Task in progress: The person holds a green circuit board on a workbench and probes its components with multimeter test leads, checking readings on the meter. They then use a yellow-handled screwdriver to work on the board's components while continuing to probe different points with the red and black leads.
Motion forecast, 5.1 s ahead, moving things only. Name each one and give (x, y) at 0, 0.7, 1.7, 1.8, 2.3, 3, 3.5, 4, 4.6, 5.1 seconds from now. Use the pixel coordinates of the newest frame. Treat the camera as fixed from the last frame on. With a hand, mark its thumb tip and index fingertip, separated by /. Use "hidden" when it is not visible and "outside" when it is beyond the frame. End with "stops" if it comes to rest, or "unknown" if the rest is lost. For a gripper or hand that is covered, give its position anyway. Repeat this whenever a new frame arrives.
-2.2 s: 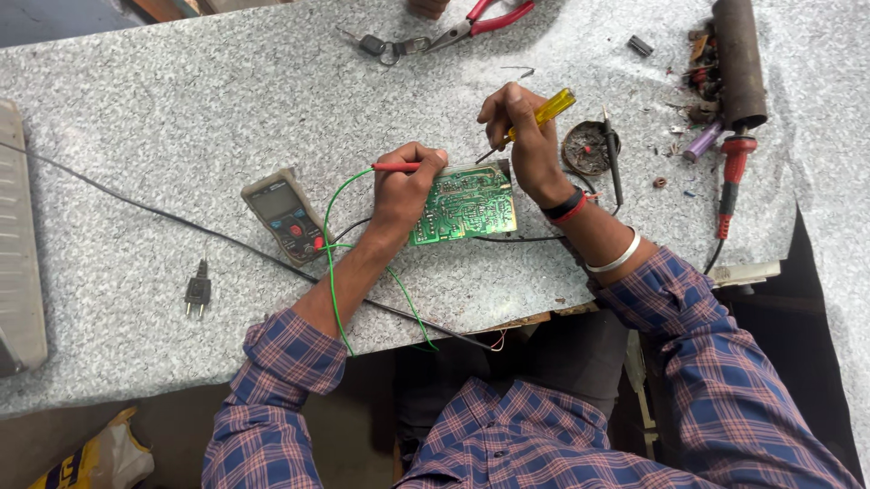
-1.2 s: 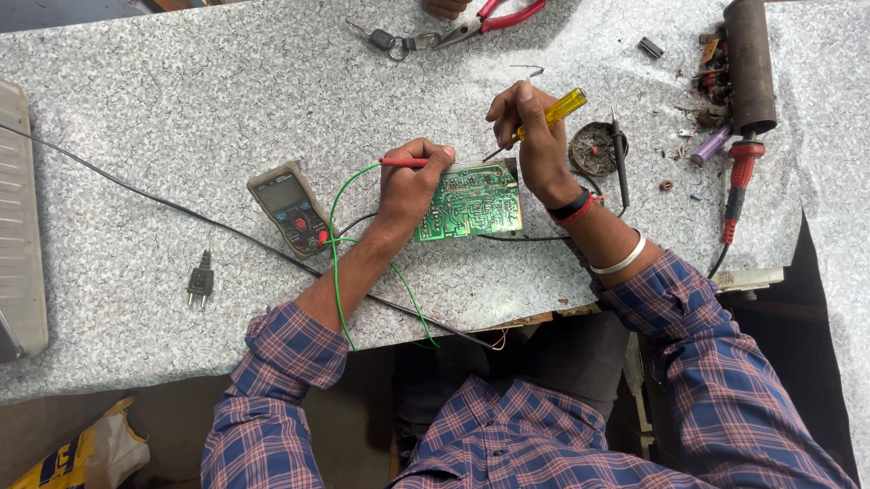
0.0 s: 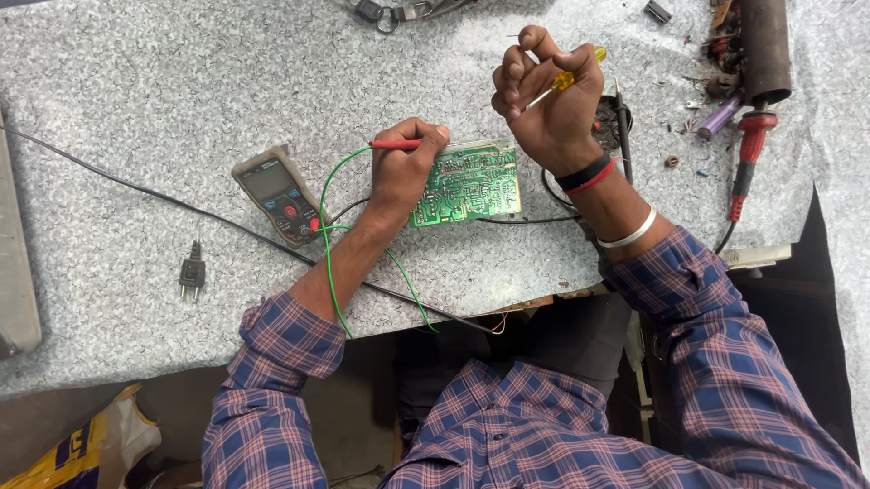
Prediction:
red test probe with green lead: (396, 144) (398, 139) (393, 125) (394, 124) (398, 130) (405, 141) (403, 143) (406, 137) stops
yellow-handled screwdriver: (561, 82) (500, 124) (503, 121) (503, 123) (504, 129) (505, 121) stops
left hand: (444, 130)/(444, 149) (444, 128)/(441, 145) (441, 118)/(444, 130) (442, 118)/(444, 130) (447, 124)/(447, 139) (450, 141)/(457, 148) (447, 146)/(454, 150) (449, 138)/(460, 143) stops
right hand: (564, 41)/(529, 42) (457, 112)/(457, 122) (454, 146)/(484, 138) (453, 149)/(485, 139) (457, 157)/(494, 142) (458, 152)/(494, 141) stops

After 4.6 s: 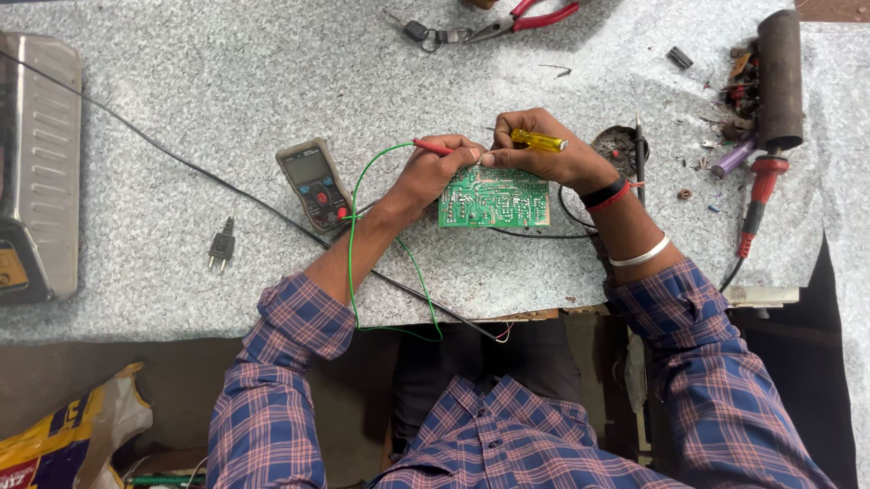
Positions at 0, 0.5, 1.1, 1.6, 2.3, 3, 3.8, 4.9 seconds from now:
green circuit board: (493, 194) (493, 199) (491, 202) (493, 198) (495, 197) (491, 202) (478, 209) (490, 205)
red test probe with green lead: (436, 148) (435, 152) (431, 155) (437, 151) (438, 150) (434, 155) (421, 161) (435, 157)
yellow-handled screwdriver: (529, 139) (530, 145) (525, 146) (527, 143) (528, 143) (521, 147) (505, 152) (521, 144)
left hand: (479, 152)/(488, 159) (477, 157)/(486, 164) (472, 162)/(480, 167) (475, 156)/(482, 162) (479, 154)/(485, 161) (478, 161)/(482, 166) (465, 176)/(468, 174) (478, 174)/(481, 171)
right hand: (483, 163)/(515, 156) (484, 165)/(514, 159) (484, 170)/(509, 163) (495, 170)/(510, 159) (500, 166)/(512, 159) (496, 170)/(507, 161) (479, 176)/(494, 166) (494, 171)/(510, 164)

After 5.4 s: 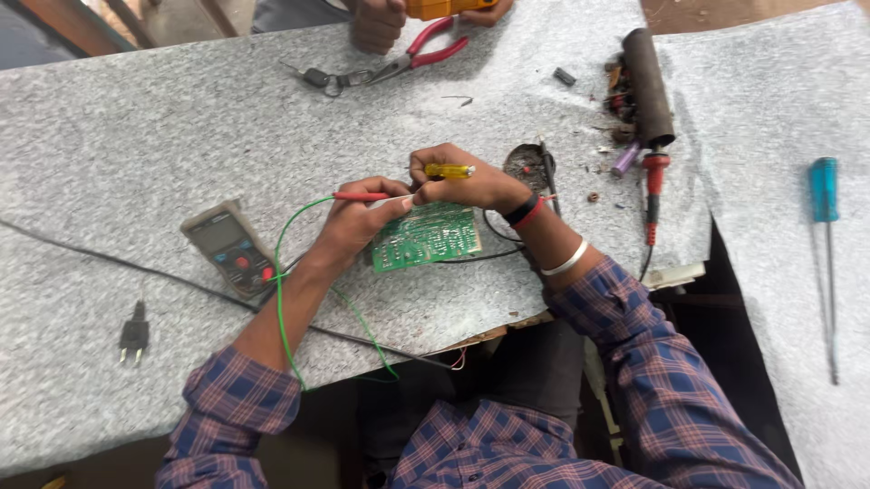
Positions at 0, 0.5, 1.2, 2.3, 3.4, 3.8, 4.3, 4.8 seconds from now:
green circuit board: (426, 232) (425, 232) (426, 233) (412, 192) (410, 207) stops
red test probe with green lead: (360, 196) (362, 196) (363, 194) (338, 175) (353, 185) stops
yellow-handled screwdriver: (442, 171) (443, 170) (446, 170) (494, 125) (486, 135) (481, 137) (491, 132) (496, 126)
left hand: (409, 205)/(411, 200) (414, 209)/(414, 199) (412, 210)/(412, 200) (388, 175)/(378, 168) (392, 190)/(384, 176) (388, 191)/(382, 179) (392, 181)/(389, 176) (396, 184)/(389, 181)
right hand: (417, 200)/(433, 187) (421, 201)/(436, 186) (421, 199)/(437, 188) (455, 127)/(443, 130) (451, 149)/(440, 160) (443, 148)/(437, 162) (454, 141)/(445, 155) (461, 141)/(450, 152)

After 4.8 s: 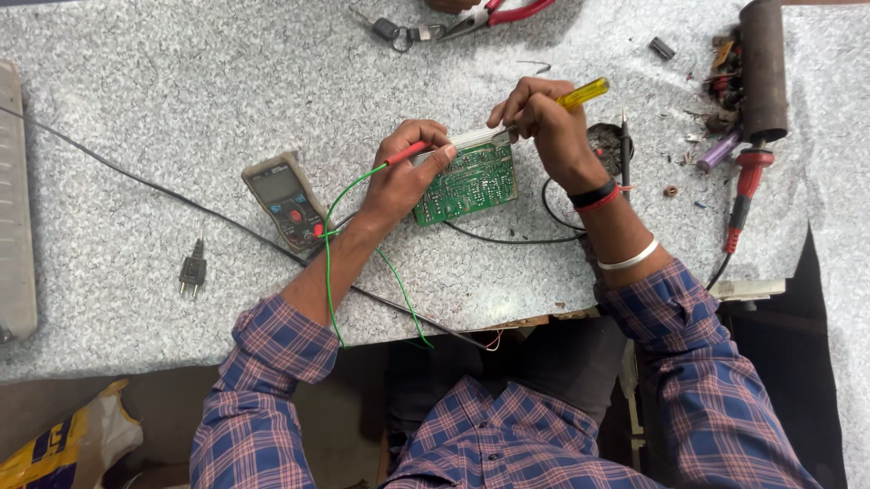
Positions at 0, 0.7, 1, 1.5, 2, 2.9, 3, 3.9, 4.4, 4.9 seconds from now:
green circuit board: (465, 179) (464, 181) (465, 183) (460, 198) (455, 207) (453, 210) (457, 209) (481, 206) stops
red test probe with green lead: (408, 153) (403, 151) (402, 152) (399, 160) (378, 159) (375, 158) (382, 159) (406, 159) stops
yellow-handled screwdriver: (570, 101) (570, 98) (568, 96) (548, 97) (526, 102) (489, 133) (492, 134) (510, 127) stops
left hand: (451, 152)/(445, 149) (453, 151)/(446, 149) (451, 153)/(443, 149) (444, 161)/(443, 159) (381, 128)/(424, 162) (359, 123)/(416, 156) (365, 123)/(422, 154) (457, 161)/(453, 164) stops
right hand: (528, 113)/(514, 124) (525, 113)/(511, 129) (526, 107)/(515, 131) (509, 102)/(496, 124) (496, 85)/(470, 99) (447, 146)/(443, 149) (449, 147)/(447, 150) (464, 133)/(463, 139) stops

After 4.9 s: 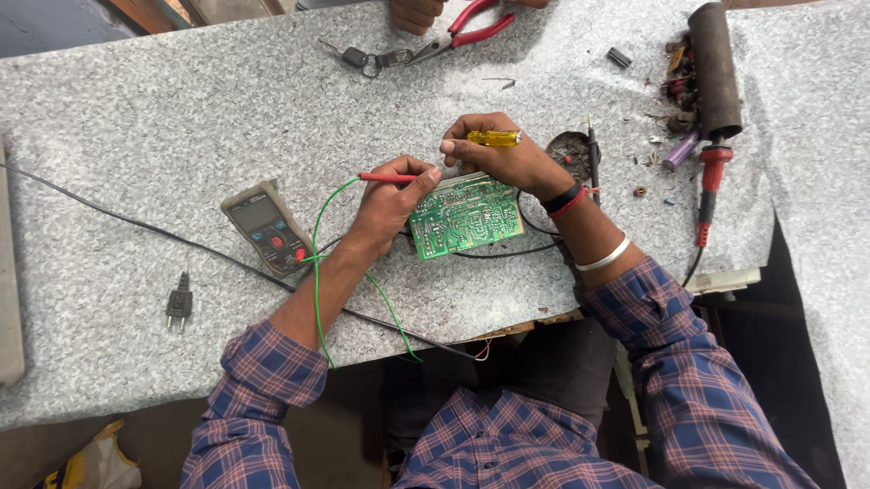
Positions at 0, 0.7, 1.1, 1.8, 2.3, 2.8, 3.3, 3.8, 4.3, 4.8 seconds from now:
yellow-handled screwdriver: (485, 137) (485, 139) (484, 141) (483, 140) (477, 143) (483, 141) (485, 132) (471, 148) (472, 148) (479, 145)
right hand: (443, 147)/(444, 154) (443, 156)/(447, 158) (446, 164)/(447, 160) (446, 166)/(440, 158) (441, 169)/(436, 161) (442, 162)/(441, 162) (451, 126)/(429, 135) (440, 172)/(431, 160) stops

